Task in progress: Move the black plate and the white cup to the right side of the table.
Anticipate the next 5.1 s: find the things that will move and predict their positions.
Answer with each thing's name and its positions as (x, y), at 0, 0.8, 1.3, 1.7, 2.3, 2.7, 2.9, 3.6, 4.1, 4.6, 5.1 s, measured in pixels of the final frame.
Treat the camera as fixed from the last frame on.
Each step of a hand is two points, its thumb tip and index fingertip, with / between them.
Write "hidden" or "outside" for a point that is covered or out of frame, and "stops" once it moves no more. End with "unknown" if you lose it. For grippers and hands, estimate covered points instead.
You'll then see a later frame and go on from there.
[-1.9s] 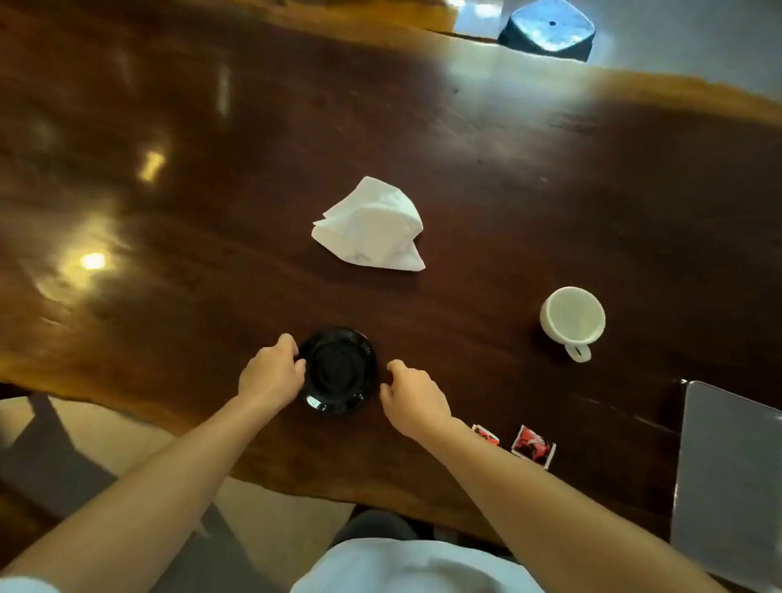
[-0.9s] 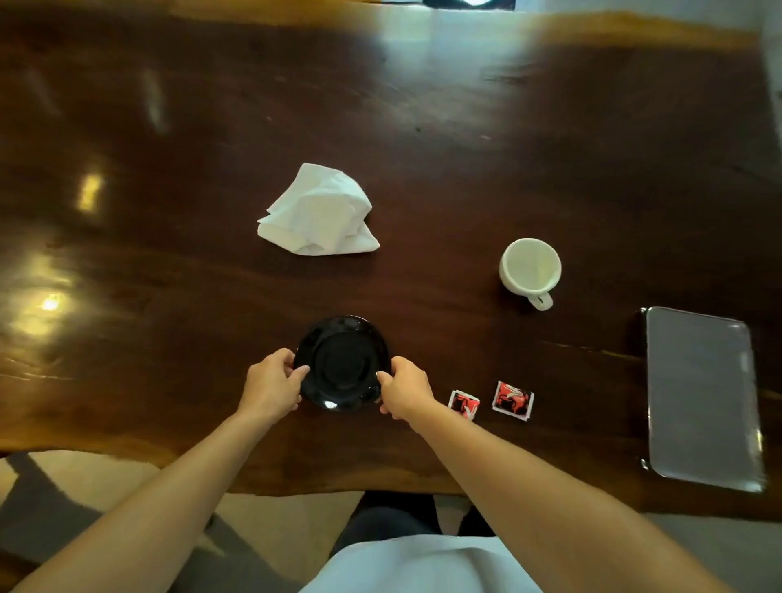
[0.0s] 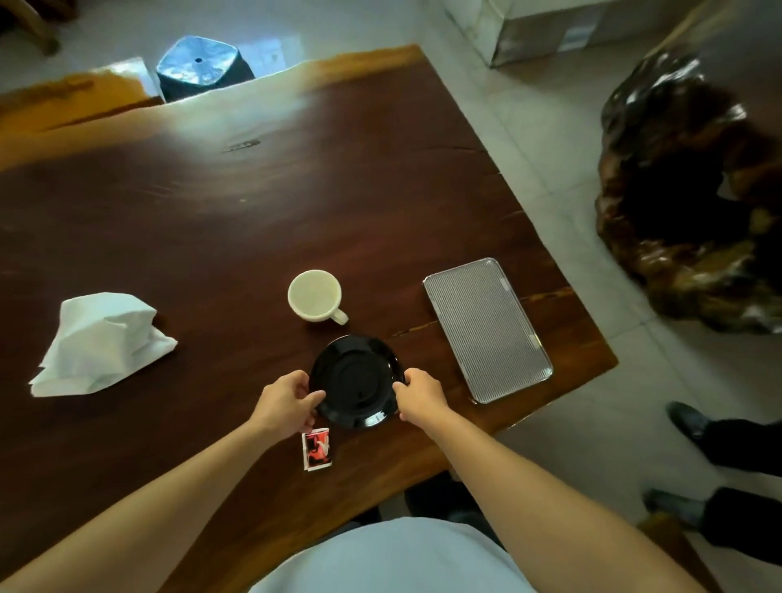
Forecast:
black plate: (357, 380) (411, 373) (407, 366) (410, 365) (413, 362) (410, 356) stops
white cup: (315, 296) (315, 296) (315, 296) (315, 296) (315, 296) (315, 296) (315, 296) (315, 296) (314, 296) (320, 316) (360, 346)
left hand: (321, 392)/(315, 392) (379, 382)/(374, 383) (375, 377)/(372, 378) (379, 375)/(376, 376) (382, 373)/(380, 373) (375, 366)/(370, 369) (361, 362)/(355, 363) (301, 338)/(292, 332) (311, 325)/(285, 292) (321, 344)/(293, 303) (359, 380)/(340, 325)
right hand: (397, 382)/(399, 387) (447, 378)/(451, 377) (441, 381)/(444, 385) (444, 381)/(445, 385) (450, 377)/(455, 379) (449, 363)/(450, 380) (435, 353)/(437, 365) (356, 300)/(354, 283) (340, 313)/(330, 270) (332, 339)/(332, 301) (365, 375)/(377, 329)

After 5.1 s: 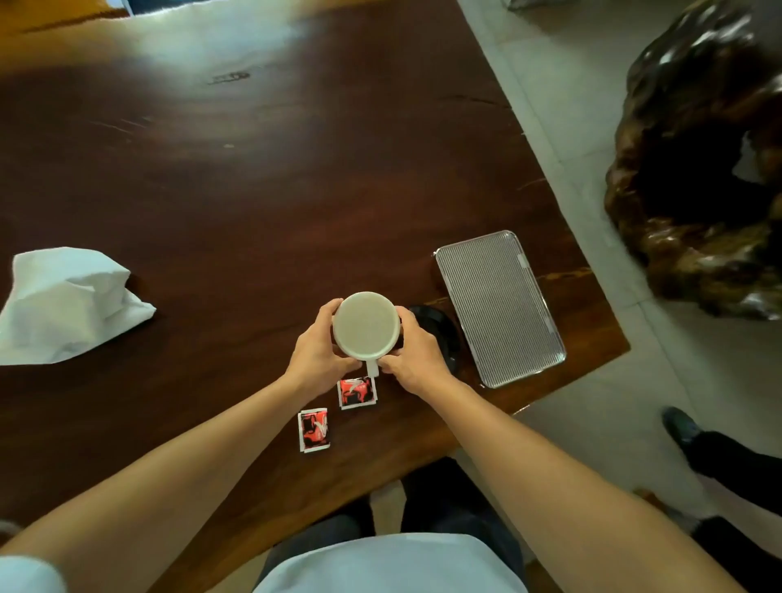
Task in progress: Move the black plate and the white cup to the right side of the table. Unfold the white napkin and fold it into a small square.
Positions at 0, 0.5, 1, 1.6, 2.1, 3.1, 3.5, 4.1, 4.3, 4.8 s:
white cup: (367, 325) (420, 342) (420, 346) (424, 344) (423, 343) (421, 335) stops
white napkin: (68, 307) (68, 307) (68, 307) (68, 307) (68, 307) (68, 307) (68, 307) (68, 307) (82, 307) (111, 315)
left hand: (363, 363)/(344, 301) (424, 376)/(405, 323) (425, 377)/(406, 329) (429, 374)/(410, 328) (433, 372)/(408, 331) (334, 366)/(333, 364) (176, 405)/(179, 405) (17, 376)/(19, 371) outside (18, 340)/(9, 342)
right hand: (371, 357)/(385, 307) (429, 377)/(439, 322) (427, 377)/(437, 325) (429, 376)/(441, 327) (435, 372)/(438, 321) (419, 321)/(410, 310) (272, 348)/(265, 342) (103, 322)/(104, 314) (72, 299)/(61, 285) (88, 294)/(79, 293)

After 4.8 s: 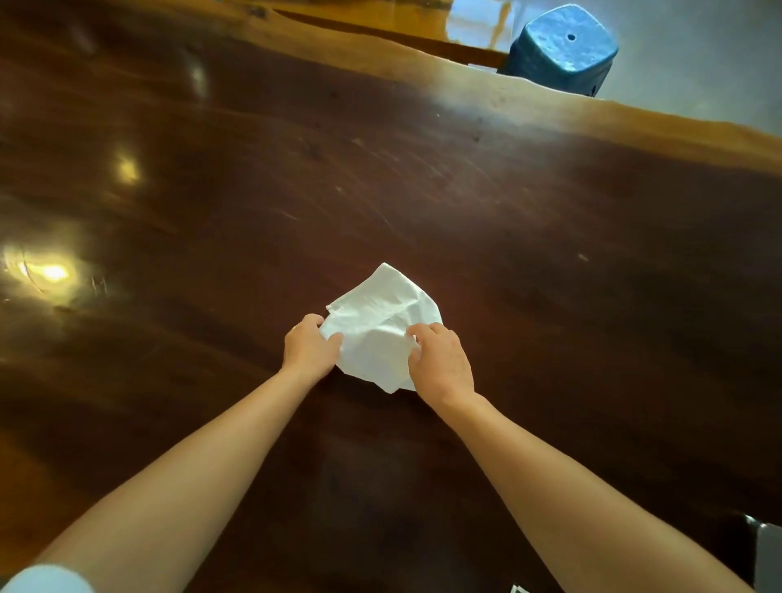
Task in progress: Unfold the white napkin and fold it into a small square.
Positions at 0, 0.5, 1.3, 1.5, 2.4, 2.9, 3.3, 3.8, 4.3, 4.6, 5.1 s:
white napkin: (381, 330) (410, 371) (480, 485) (494, 478) outside (573, 464) (597, 368) (575, 357) (500, 485) (492, 494) (480, 457)
left hand: (338, 333)/(325, 323) (398, 375)/(400, 373) (557, 524)/(548, 513) (619, 557)/(603, 541) outside (531, 539)/(507, 553) (521, 283)/(520, 267) (367, 427)/(384, 399) outside (355, 560)/(361, 574) (385, 409)/(379, 418)
right hand: (424, 344)/(411, 331) (441, 390)/(430, 358) (576, 533)/(567, 518) (603, 563)/(606, 572) outside outside outside outside outside outside (655, 472)/(644, 489)

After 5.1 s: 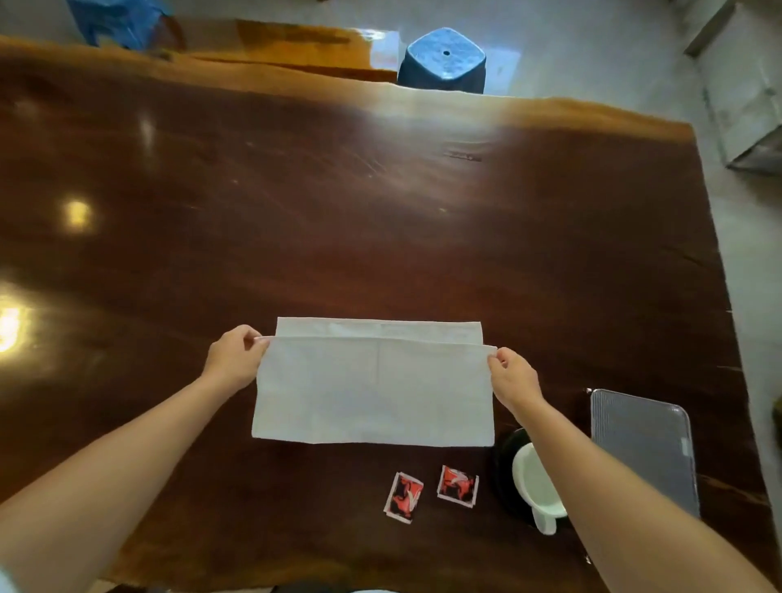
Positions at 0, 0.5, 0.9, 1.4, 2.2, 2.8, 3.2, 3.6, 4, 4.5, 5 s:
white napkin: (376, 385) (377, 374) (374, 374) (375, 370) (370, 373) (372, 372) (368, 371) (374, 370) (373, 368) (366, 367) (348, 372)
left hand: (265, 336)/(262, 345) (274, 316)/(276, 327) (275, 316)/(279, 328) (302, 336)/(285, 314) (312, 403)/(302, 353) (314, 403)/(304, 352) (329, 364)/(345, 342) (361, 328)/(384, 327) (368, 323)/(383, 319) (350, 323)/(360, 319) (324, 329)/(321, 330)
right hand: (491, 354)/(487, 371) (486, 329)/(477, 347) (484, 327)/(475, 345) (467, 316)/(479, 314) (383, 382)/(391, 348) (450, 355)/(464, 327) (404, 368)/(431, 358) (355, 413)/(388, 407) (373, 414)/(394, 411) (382, 409)/(394, 404) (388, 408)/(392, 406)

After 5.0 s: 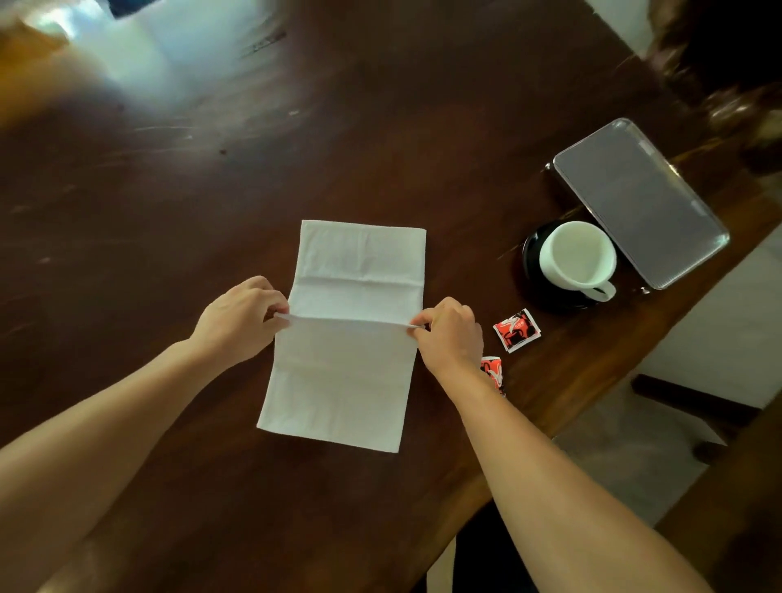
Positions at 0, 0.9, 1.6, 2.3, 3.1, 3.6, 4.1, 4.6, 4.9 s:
white napkin: (349, 328) (305, 309) (332, 372) (318, 389) (332, 382) (333, 380) (327, 376) (207, 227) (292, 329)
left hand: (290, 311)/(288, 315) (219, 356)/(221, 360) (266, 367)/(248, 342) (275, 399)/(270, 403) (250, 365)/(250, 374) (244, 362)/(241, 364) (259, 353)/(259, 341) (160, 306)/(171, 274) (263, 412)/(277, 369)
right hand: (411, 324)/(413, 320) (395, 296)/(389, 295) (386, 338)/(386, 312) (362, 365)/(355, 365) (362, 306)/(364, 315) (352, 299)/(347, 291) (345, 299)/(335, 302) (328, 223)/(318, 224) (380, 346)/(368, 346)

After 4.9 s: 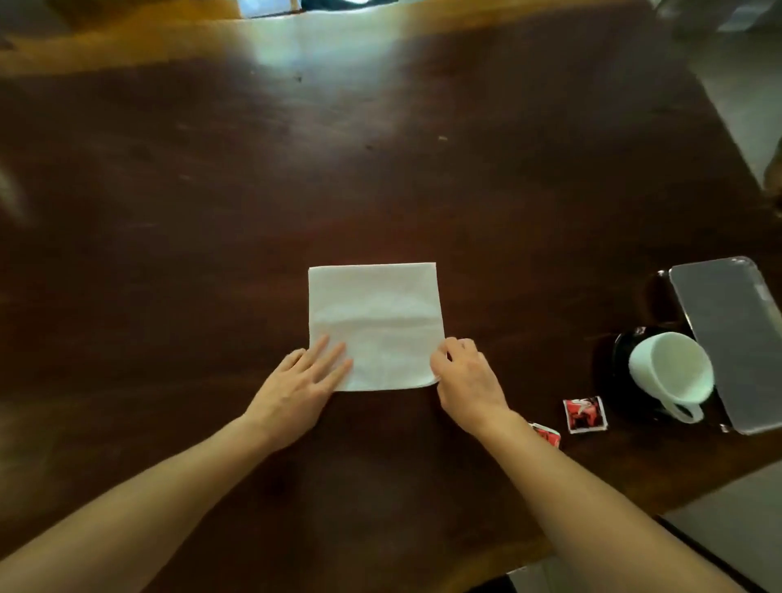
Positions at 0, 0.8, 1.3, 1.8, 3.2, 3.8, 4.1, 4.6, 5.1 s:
white napkin: (376, 325) (373, 328) (381, 322) (384, 345) (382, 350) (390, 361) (390, 363) (388, 369) (392, 379)
left hand: (319, 391)/(346, 356) (360, 338)/(341, 285) (328, 271)/(331, 268) (317, 355)/(335, 345) (365, 379)/(337, 325) (429, 495)/(405, 428) (368, 360)/(368, 321) (372, 356)/(389, 274) (367, 338)/(379, 318)
right hand: (453, 375)/(440, 371) (390, 306)/(405, 270) (415, 265)/(410, 267) (450, 338)/(432, 330) (413, 338)/(419, 300) (384, 297)/(405, 256) (409, 324)/(411, 292) (413, 323)/(408, 288) (412, 330)/(406, 325)

